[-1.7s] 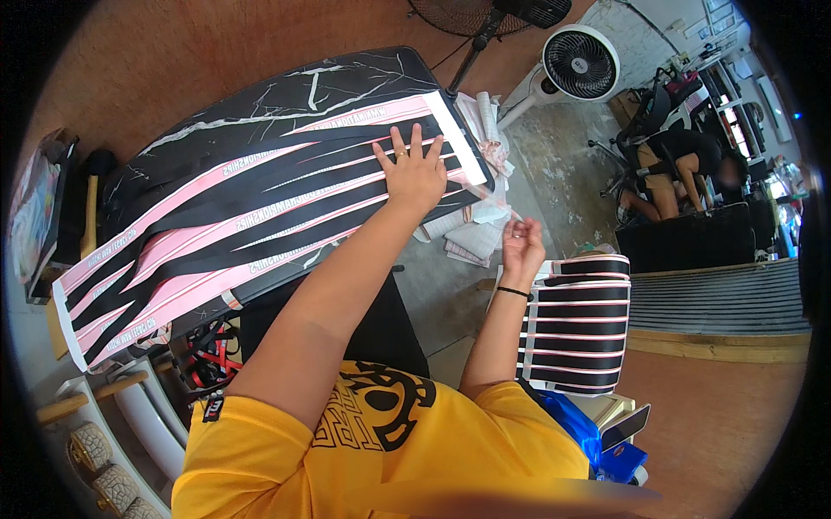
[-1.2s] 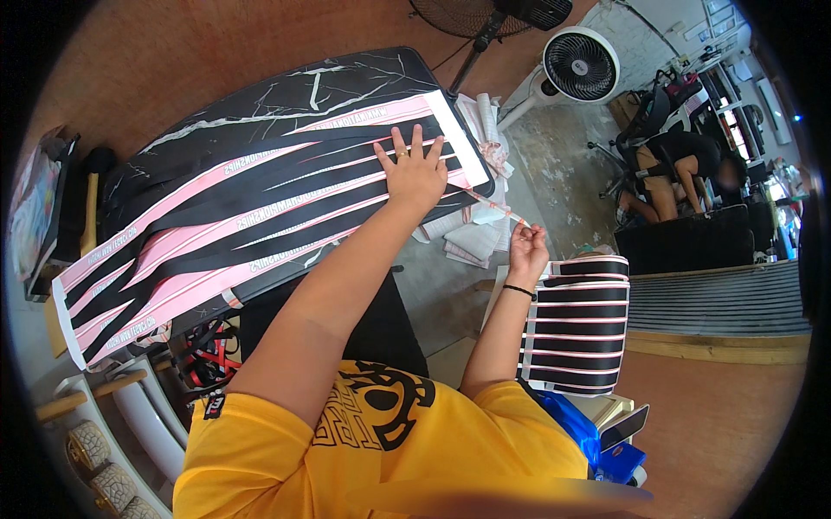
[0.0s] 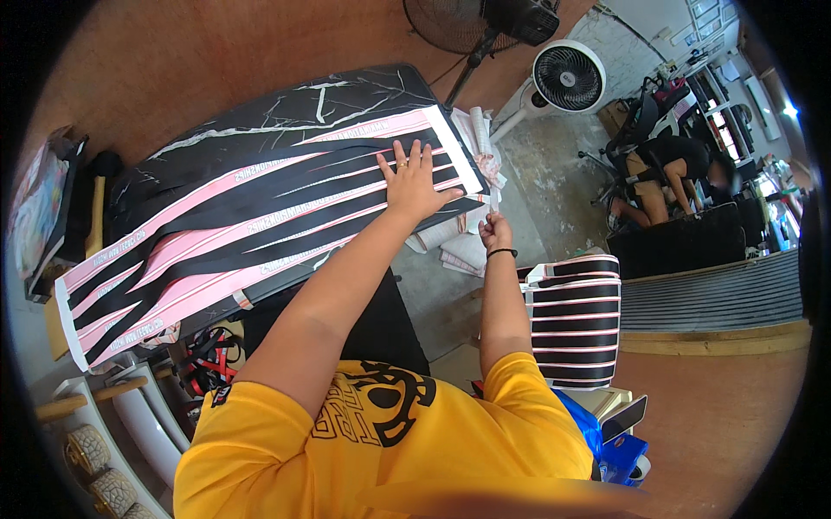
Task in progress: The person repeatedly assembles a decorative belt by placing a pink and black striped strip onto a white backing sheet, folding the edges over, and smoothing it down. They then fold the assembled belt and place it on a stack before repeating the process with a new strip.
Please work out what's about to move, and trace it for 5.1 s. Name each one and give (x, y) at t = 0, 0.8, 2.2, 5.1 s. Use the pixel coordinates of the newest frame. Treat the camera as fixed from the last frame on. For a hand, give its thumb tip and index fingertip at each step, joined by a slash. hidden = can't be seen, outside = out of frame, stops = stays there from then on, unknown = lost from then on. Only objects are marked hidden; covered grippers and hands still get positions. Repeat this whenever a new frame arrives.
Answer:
bunch of black and red lanyard straps: (260, 218) (260, 218) (257, 208) outside
left hand: (457, 193)/(426, 148) (442, 186)/(426, 140) (422, 191)/(420, 170) (301, 252)/(325, 211)
right hand: (490, 214)/(492, 210) (489, 222)/(490, 220) (504, 206)/(510, 199) unknown

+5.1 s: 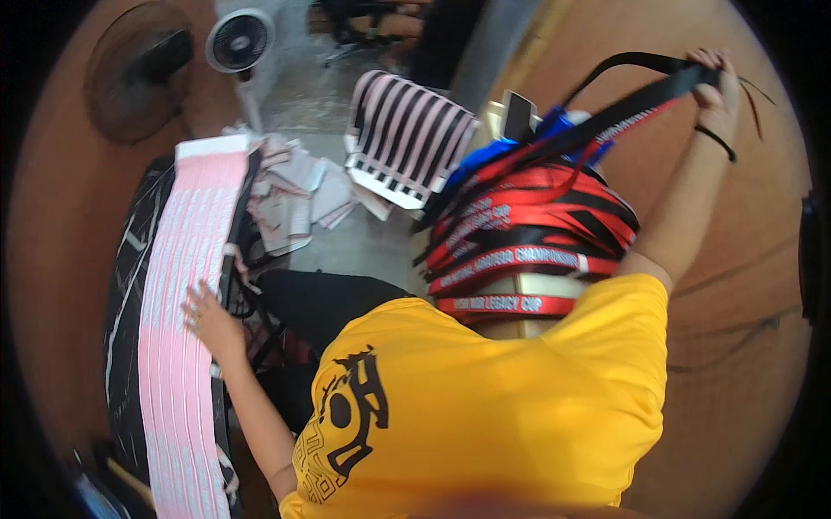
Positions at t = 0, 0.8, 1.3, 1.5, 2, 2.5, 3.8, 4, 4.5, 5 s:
pink printed paper sheet: (179, 311) (179, 311) (179, 311) (179, 311) (179, 311) (177, 334) (185, 320) stops
bunch of black and red lanyard straps: (604, 119) (549, 175) (509, 179) stops
left hand: (220, 316)/(199, 277) (213, 318)/(197, 277) (223, 313)/(198, 278) (230, 302)/(195, 274) (213, 427)/(180, 423) (245, 464)/(222, 466) (238, 483)/(227, 497) (207, 471)/(200, 481) (182, 438)/(174, 453) (137, 423)/(141, 414)
right hand: (722, 45)/(718, 59) (634, 227)/(631, 232) (638, 187)/(640, 198) (591, 79)/(597, 98) (266, 146)/(285, 145) (250, 134)/(259, 134) (190, 457)/(166, 444) (202, 456)/(172, 443) (194, 435)/(175, 429) (174, 419)/(140, 402)

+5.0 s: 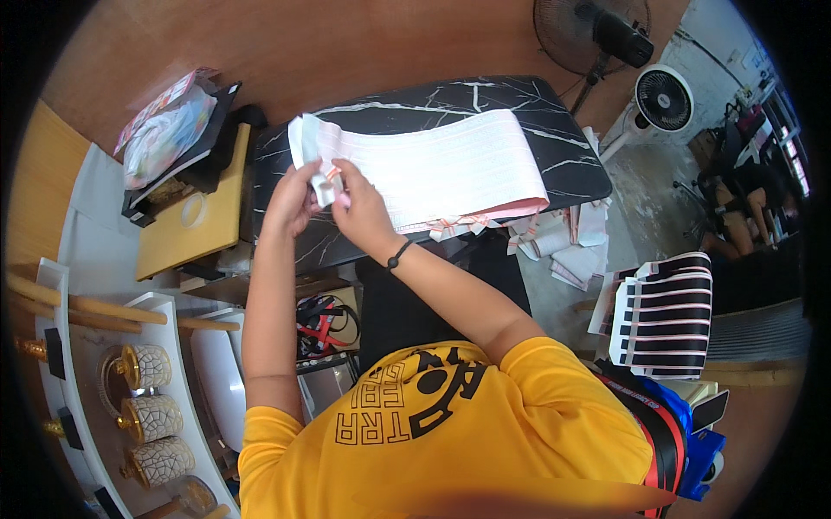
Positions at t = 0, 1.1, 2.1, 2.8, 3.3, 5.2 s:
pink printed paper sheet: (428, 171) (474, 160) (474, 160) (474, 164) (627, 156) (597, 205)
left hand: (316, 158)/(325, 160) (483, 209)/(473, 178) (480, 216)/(473, 182) (480, 198)/(471, 178) (426, 181)/(425, 168) (432, 201)/(433, 187)
right hand: (339, 199)/(342, 159) (559, 169)/(578, 154) (493, 215)/(491, 202) (519, 170)/(528, 176) (611, 215)/(608, 210) (511, 315)/(516, 315)

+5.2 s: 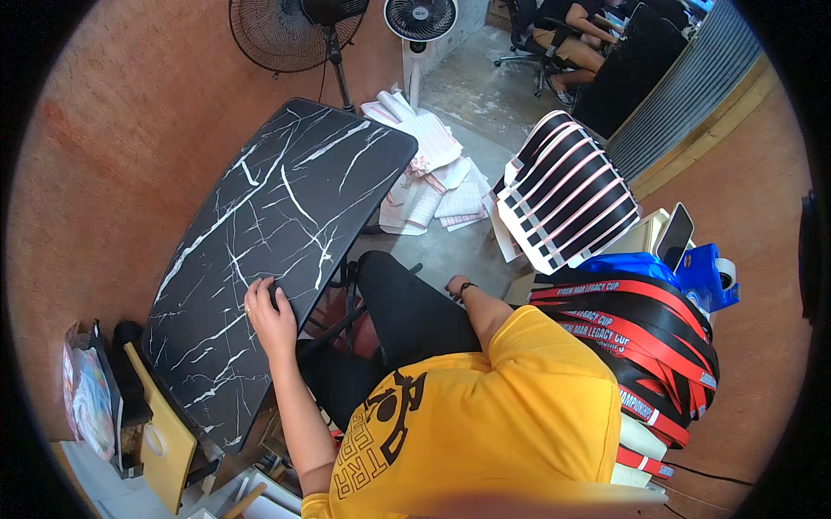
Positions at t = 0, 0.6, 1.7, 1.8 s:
paper sheet with black stripes: (569, 191) (569, 191) (565, 53) (550, 56)
right hand: (443, 290)/(447, 286) (486, 229)/(478, 208) outside outside

